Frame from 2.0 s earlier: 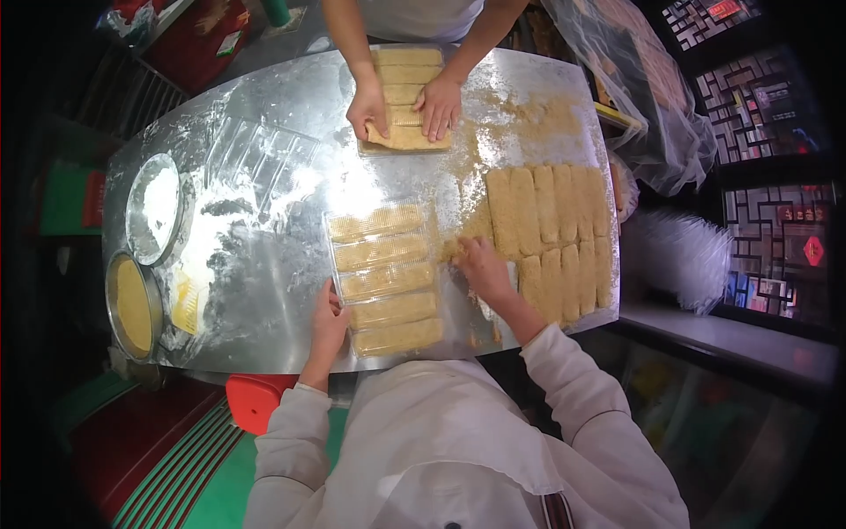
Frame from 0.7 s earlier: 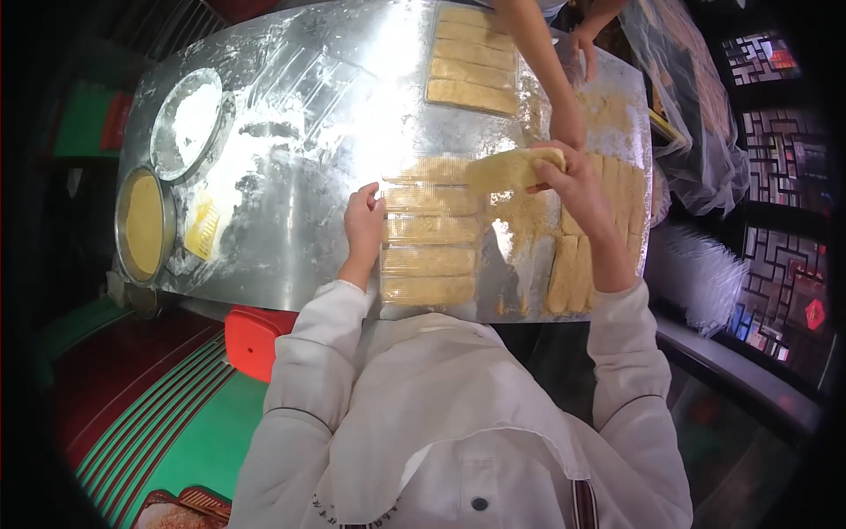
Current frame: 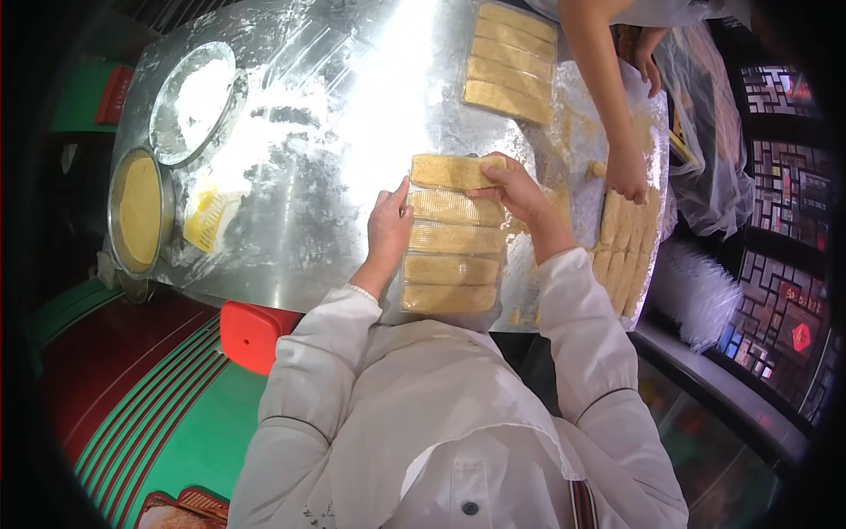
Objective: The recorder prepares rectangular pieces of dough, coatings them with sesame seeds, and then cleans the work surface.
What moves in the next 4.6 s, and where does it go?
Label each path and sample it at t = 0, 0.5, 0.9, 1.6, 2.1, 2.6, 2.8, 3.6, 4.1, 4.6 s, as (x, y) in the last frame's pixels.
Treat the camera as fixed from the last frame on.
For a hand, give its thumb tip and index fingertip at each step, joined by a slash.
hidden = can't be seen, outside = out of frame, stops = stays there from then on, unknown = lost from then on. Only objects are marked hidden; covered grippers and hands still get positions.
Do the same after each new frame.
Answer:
coated dough strip: (455, 172) (472, 166) (464, 174) stops
coated dough strip: (612, 218) (612, 218) (612, 218) (612, 218) (603, 210) (620, 217) (540, 210) (456, 205) stops
left hand: (408, 210)/(406, 180) (436, 190)/(430, 153) (423, 208)/(423, 164) (421, 198)/(424, 155) (423, 199)/(426, 158) (399, 191)/(395, 161) (393, 200)/(392, 177) (408, 206)/(409, 182) (405, 211)/(406, 184) (439, 237)/(429, 199)
right hand: (486, 162)/(482, 162) (450, 187)/(463, 157) (455, 203)/(484, 164) (572, 201)/(587, 178) (605, 183)/(607, 168) (624, 215)/(624, 204) (563, 202)/(556, 196) (487, 194)/(480, 193) (479, 195)/(477, 196) (485, 198)/(485, 191)

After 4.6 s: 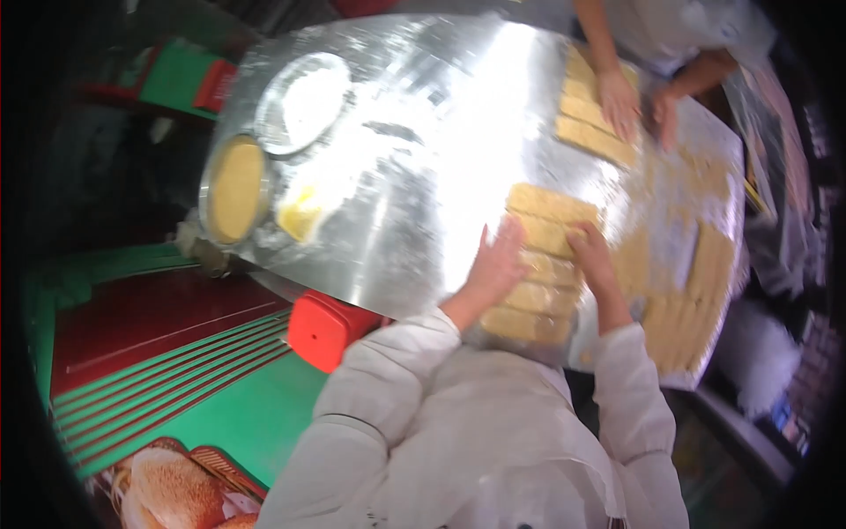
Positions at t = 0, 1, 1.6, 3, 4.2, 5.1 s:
left hand: (528, 268)/(524, 230) (532, 271)/(529, 227) (525, 268)/(520, 225) (540, 268)/(535, 226) (585, 274)/(595, 236) (486, 250)/(491, 228)
right hand: (575, 237)/(576, 230) (554, 263)/(562, 236) (531, 269)/(556, 234) (561, 278)/(584, 244) (640, 374)/(634, 372) (672, 319)/(677, 313)

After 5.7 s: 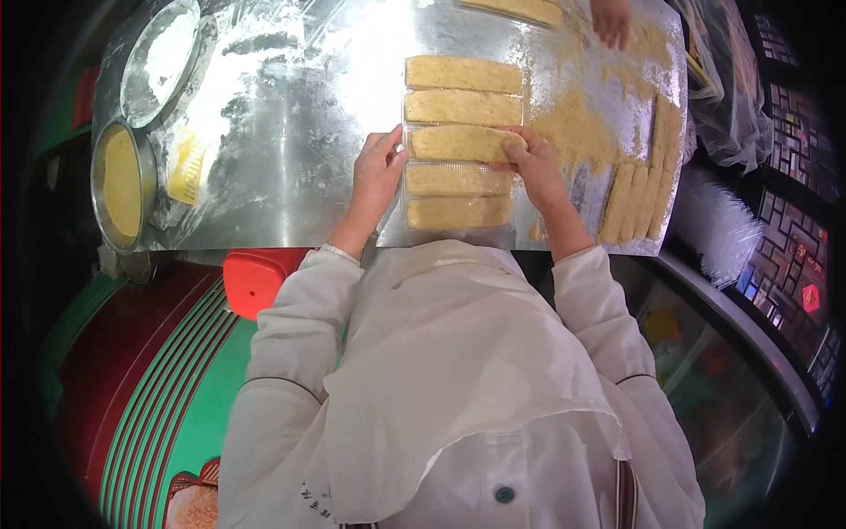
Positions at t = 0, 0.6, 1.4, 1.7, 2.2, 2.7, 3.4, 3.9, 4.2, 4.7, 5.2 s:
coated dough strip: (617, 202) (617, 202) (617, 202) (617, 202) (617, 202) (648, 194) (464, 179) (462, 178) (468, 177) (461, 177) (472, 179)
left hand: (404, 155)/(402, 128) (435, 182)/(426, 135) (432, 181)/(429, 135) (434, 181)/(434, 136) (486, 173)/(506, 132) (477, 165)/(494, 130) (400, 182)/(398, 159) (423, 191)/(419, 149) (432, 195)/(429, 150) unknown
right hand: (505, 141)/(497, 132) (479, 156)/(488, 133) (471, 186)/(501, 139) (571, 202)/(582, 193) (601, 228)/(595, 232) (640, 200)/(650, 196) (507, 180)/(504, 168) (492, 178)/(491, 165) (527, 189)/(529, 173) (490, 208)/(497, 172) (478, 226)/(496, 180)

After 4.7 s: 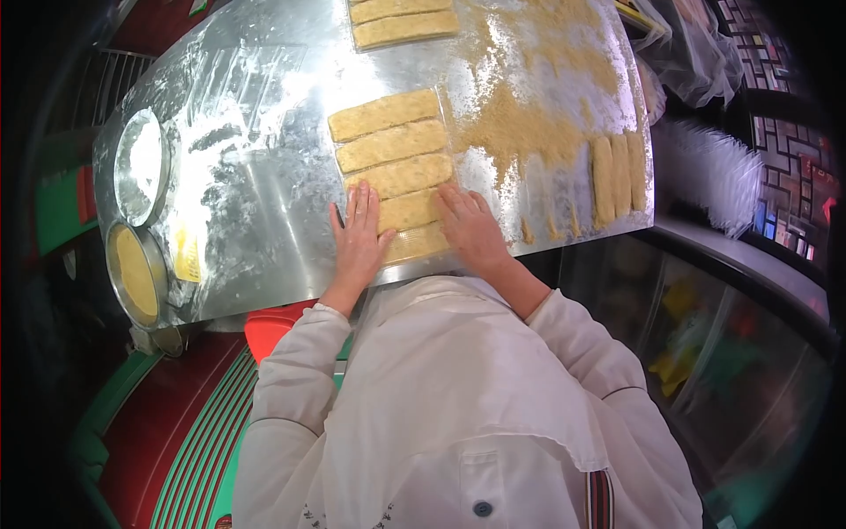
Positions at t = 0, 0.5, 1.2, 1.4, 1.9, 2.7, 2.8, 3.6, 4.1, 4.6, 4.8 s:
coated dough strip: (603, 180) (603, 180) (603, 180) (603, 180) (601, 175) (417, 246) (417, 245) (402, 250) (403, 245) (414, 243) (423, 242)
right hand: (449, 229)/(443, 193) (442, 249)/(446, 201) (604, 209)/(599, 212) (596, 204)/(591, 208) (600, 195)/(601, 201) (467, 227)/(460, 219) (464, 229)/(457, 222) (436, 244)/(432, 233) (440, 233)/(442, 225) (449, 233)/(450, 220) (450, 233)/(453, 220)

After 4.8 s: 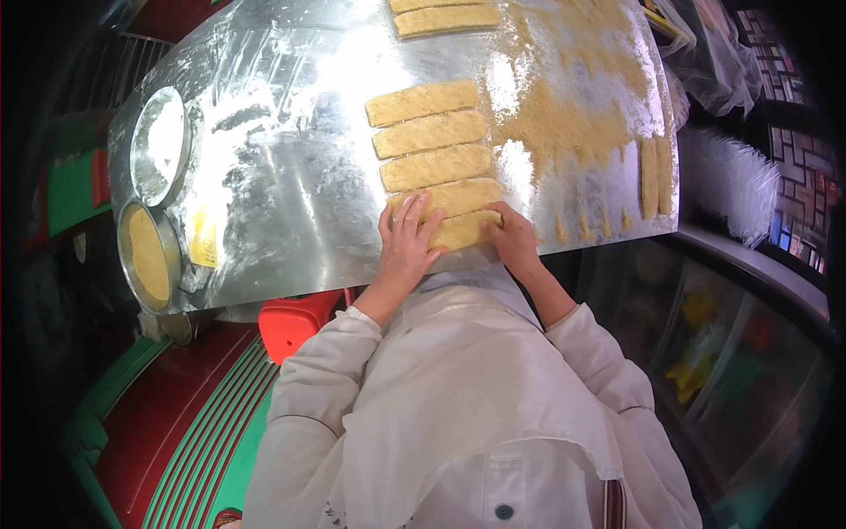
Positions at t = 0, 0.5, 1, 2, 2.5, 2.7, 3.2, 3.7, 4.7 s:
coated dough strip: (648, 177) (648, 177) (648, 177) (648, 177) (648, 177) (648, 177) (646, 182) (662, 143) (422, 97)
clear ridged plastic tray: (264, 66) (264, 66) (264, 66) (264, 66) (258, 84) (257, 91) (302, 97) (437, 151) (435, 161)
left hand: (446, 254)/(441, 213) (461, 261)/(468, 215) (485, 261)/(502, 218) (384, 195)/(373, 184) (254, 140)/(249, 145) (263, 117)/(266, 133) (289, 155)/(291, 159) (391, 204)/(381, 209) (394, 182)/(380, 143)
right hand: (484, 225)/(487, 213) (508, 234)/(505, 212) (661, 217)/(671, 204) (561, 176)/(561, 176) (575, 200)/(572, 200) (632, 212)/(627, 211) (647, 206)/(645, 209) (670, 142)/(675, 140) (478, 90)/(467, 88)

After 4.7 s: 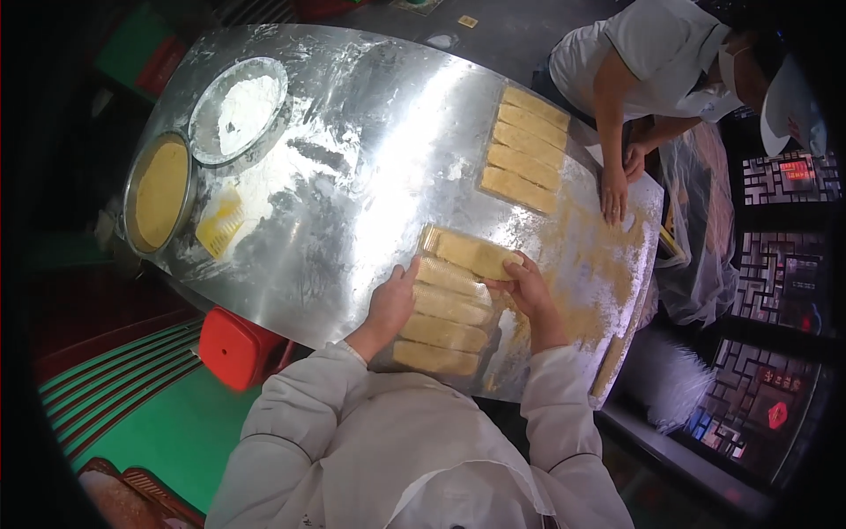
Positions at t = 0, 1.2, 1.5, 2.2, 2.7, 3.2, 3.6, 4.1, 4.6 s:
coated dough strip: (472, 253) (486, 256) (476, 251) (497, 261) (482, 255) stops
coated dough strip: (607, 366) (607, 366) (607, 366) (607, 366) (607, 366) (605, 362) (630, 344) (472, 284) (456, 276)
right hand: (507, 260)/(499, 252) (512, 273)/(522, 259) (454, 282)/(481, 248) (464, 274)/(485, 246) (591, 386)/(588, 389) (592, 378)/(588, 382) (623, 344)/(628, 342) (500, 287)/(497, 275) (480, 276)/(477, 263)

